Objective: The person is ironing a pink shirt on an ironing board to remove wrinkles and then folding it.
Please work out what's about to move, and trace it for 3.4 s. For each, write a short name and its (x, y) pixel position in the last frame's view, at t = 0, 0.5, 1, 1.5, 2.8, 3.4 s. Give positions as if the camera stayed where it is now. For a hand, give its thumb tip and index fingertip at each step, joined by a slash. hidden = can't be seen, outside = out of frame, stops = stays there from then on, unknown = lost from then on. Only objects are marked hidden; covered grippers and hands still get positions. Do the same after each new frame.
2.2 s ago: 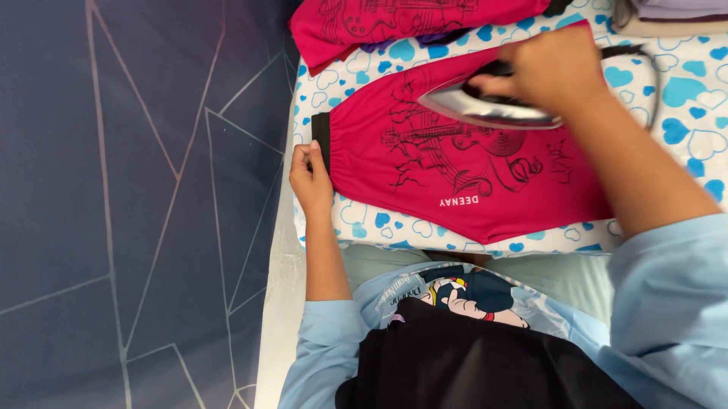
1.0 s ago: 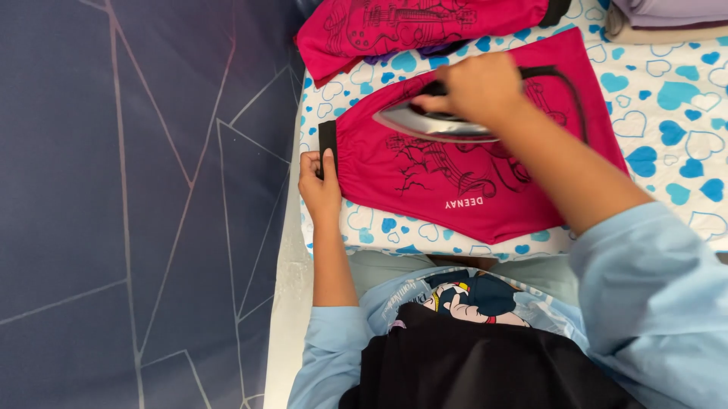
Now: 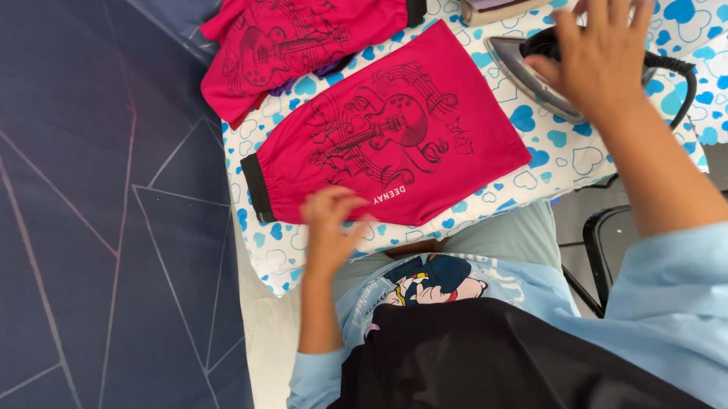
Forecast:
pink guitar-print garment with black band: (389, 134) (383, 133) (397, 149) (449, 228) (398, 166) (402, 159)
left hand: (367, 216)/(361, 202) (405, 215)/(404, 208) (377, 231)/(363, 206) (250, 260)/(255, 245) (375, 138)/(361, 106) (375, 111)/(382, 95)
right hand: (519, 67)/(559, 32) (500, 186)/(498, 156) (554, 161)/(522, 151) (692, 133)/(688, 135) (427, 174)/(429, 131) (429, 110)/(442, 71)

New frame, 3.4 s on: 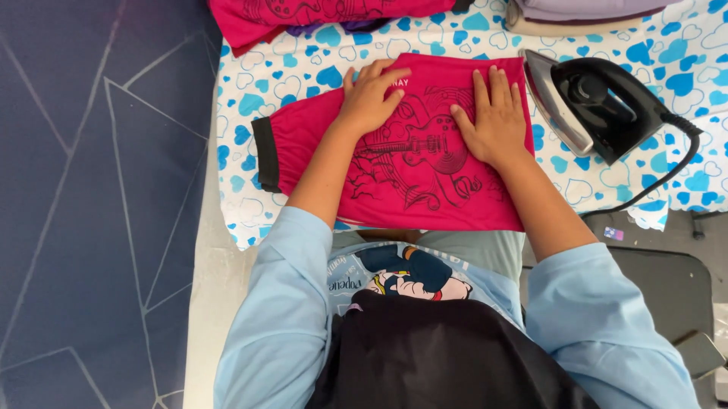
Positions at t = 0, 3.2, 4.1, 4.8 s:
black and silver iron: (597, 105) (540, 169) (376, 163) (519, 137)
pink guitar-print garment with black band: (409, 148) (425, 132) (429, 124) (427, 135)
left hand: (398, 90)/(409, 75) (303, 164)/(275, 151) (277, 160)/(272, 176) (271, 116)/(268, 138)
right hand: (454, 106)/(476, 71) (542, 187)/(571, 166) (345, 167)/(387, 151) (510, 123)/(555, 121)

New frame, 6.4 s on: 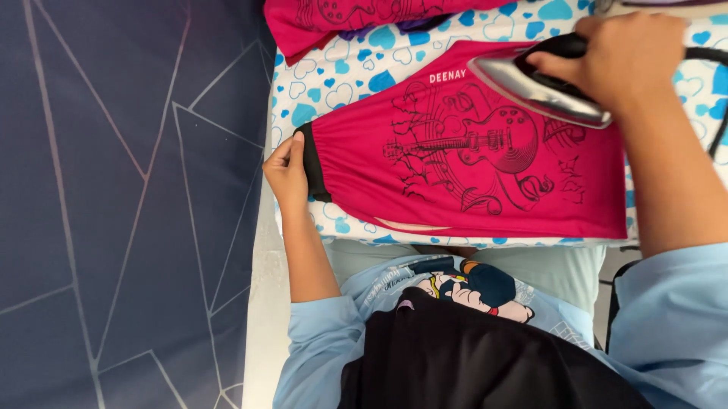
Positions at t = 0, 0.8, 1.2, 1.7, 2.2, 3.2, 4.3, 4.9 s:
black and silver iron: (552, 80) (418, 112) (539, 87) (476, 83) (519, 86) hidden (500, 94) (498, 99)
pink guitar-print garment with black band: (472, 148) (460, 158) (472, 152) (470, 150) (467, 154) (462, 152) (464, 145) (457, 146)
left hand: (299, 136)/(309, 144) (297, 143)/(295, 138) (300, 143)/(301, 138) (302, 142)/(305, 139) (302, 146)/(305, 143) (302, 143)/(306, 141) (451, 227)/(463, 225) (455, 224)/(465, 222)
right hand: (529, 63)/(584, 44) (396, 112)/(435, 81) (515, 61)/(569, 56) (444, 65)/(497, 52) (486, 66)/(542, 49) unknown

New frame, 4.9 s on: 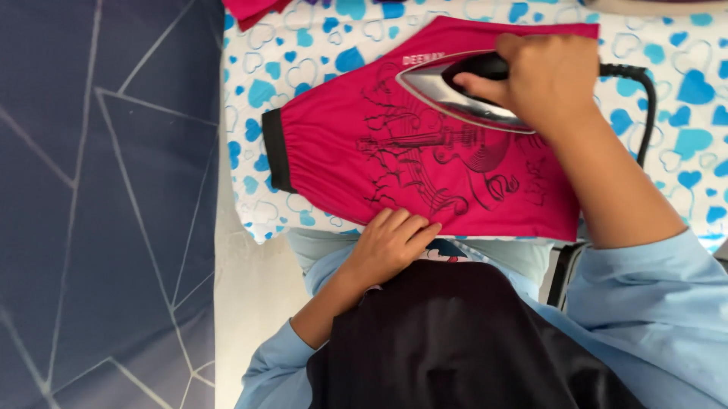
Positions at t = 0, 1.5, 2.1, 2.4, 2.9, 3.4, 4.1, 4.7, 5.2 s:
black and silver iron: (478, 91) (427, 209) (451, 157) (378, 165) (494, 115) (404, 129) (498, 71) (371, 117) (376, 122)
pink guitar-print garment with black band: (432, 145) (446, 141) (436, 128) (450, 136) (450, 148) (453, 160) (454, 147) (447, 154) (455, 148)
left hand: (426, 226)/(435, 225) (285, 159)/(274, 162) (273, 152)/(271, 177) (276, 154)/(275, 177) (288, 154)/(275, 127) (287, 155)/(287, 136) (288, 157)/(297, 144) (285, 161)/(271, 132) (290, 162)/(295, 146)
right hand: (460, 83)/(513, 67) (404, 211)/(447, 181) (439, 164)/(483, 140) (355, 172)/(396, 147) (478, 111)/(533, 92) (382, 132)/(421, 99) (486, 55)/(542, 38) (343, 117)/(389, 84) unknown

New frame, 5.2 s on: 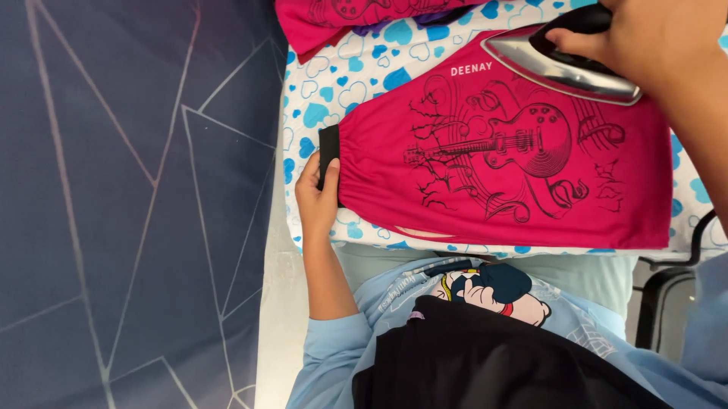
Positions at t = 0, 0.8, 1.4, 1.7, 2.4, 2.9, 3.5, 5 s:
black and silver iron: (417, 122) (425, 130) (544, 157) (594, 215) (444, 201) (516, 196) (507, 163) (498, 65)
pink guitar-print garment with black band: (500, 145) (492, 160) (493, 141) (499, 145) (490, 141) (491, 139) (486, 124) (480, 143)
left hand: (334, 160)/(339, 147) (321, 160)/(311, 190) (313, 157)/(310, 190) (392, 212)/(368, 177) (371, 216)/(369, 223) (354, 187)/(342, 183) (321, 155)/(313, 153) (323, 162)/(325, 162)

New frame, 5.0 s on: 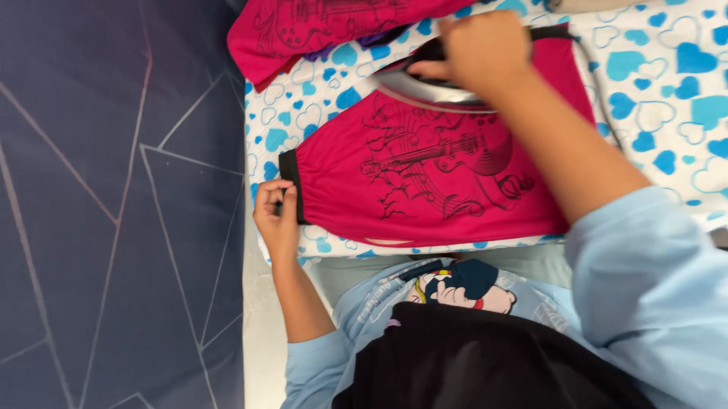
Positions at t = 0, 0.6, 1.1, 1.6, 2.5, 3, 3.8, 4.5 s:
black and silver iron: (444, 80) (533, 97) (511, 122) (406, 107) (483, 161) (531, 194) (409, 213) (530, 178)
right hand: (411, 71)/(458, 40) (508, 82)/(562, 56) (494, 113)/(549, 89) (382, 102)/(420, 68) unknown

